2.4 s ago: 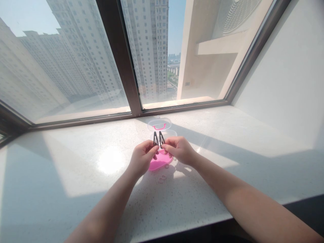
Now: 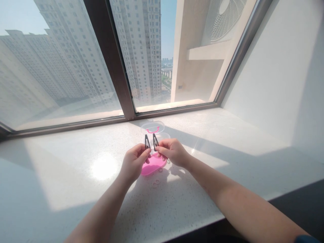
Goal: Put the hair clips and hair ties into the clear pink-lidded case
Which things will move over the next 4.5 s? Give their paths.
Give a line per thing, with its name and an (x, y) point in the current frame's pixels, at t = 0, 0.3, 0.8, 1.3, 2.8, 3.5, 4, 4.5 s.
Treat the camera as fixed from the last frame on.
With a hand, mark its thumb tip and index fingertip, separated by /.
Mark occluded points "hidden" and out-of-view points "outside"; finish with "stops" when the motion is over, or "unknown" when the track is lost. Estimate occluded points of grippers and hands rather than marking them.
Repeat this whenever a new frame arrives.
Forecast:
black snap hair clip: (147, 142) (147, 142) (147, 142) (148, 141) (148, 142) (153, 143) (153, 144) (150, 149)
black snap hair clip: (155, 141) (156, 141) (155, 142) (155, 142) (155, 142) (155, 143) (155, 142) (152, 150)
left hand: (151, 150)/(150, 155) (151, 150)/(150, 155) (151, 150)/(150, 155) (151, 150)/(151, 155) (151, 150)/(151, 155) (153, 152)/(155, 156) (154, 153)/(157, 158) (149, 147)/(152, 146)
right hand: (156, 149)/(159, 155) (156, 149)/(159, 155) (156, 149)/(160, 156) (156, 150)/(160, 156) (156, 150)/(159, 157) (153, 151)/(157, 160) (153, 151)/(156, 159) (153, 158)/(160, 164)

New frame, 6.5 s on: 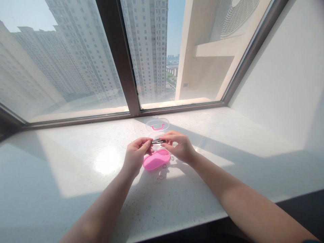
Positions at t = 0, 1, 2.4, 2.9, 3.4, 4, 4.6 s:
pink oval tray: (157, 160) (157, 160) (163, 160) (162, 150) (161, 140) (160, 135) (161, 134)
left hand: (152, 141)/(153, 141) (153, 143)/(156, 146) (157, 162)/(155, 164) (154, 145)/(158, 150) (151, 141)/(152, 141) (153, 144)/(146, 129) (153, 140)/(149, 131)
right hand: (163, 145)/(159, 140) (168, 136)/(166, 133) (169, 163)/(170, 162) (168, 146)/(173, 150) (170, 142)/(170, 141) (171, 137)/(167, 127) (170, 137)/(168, 130)

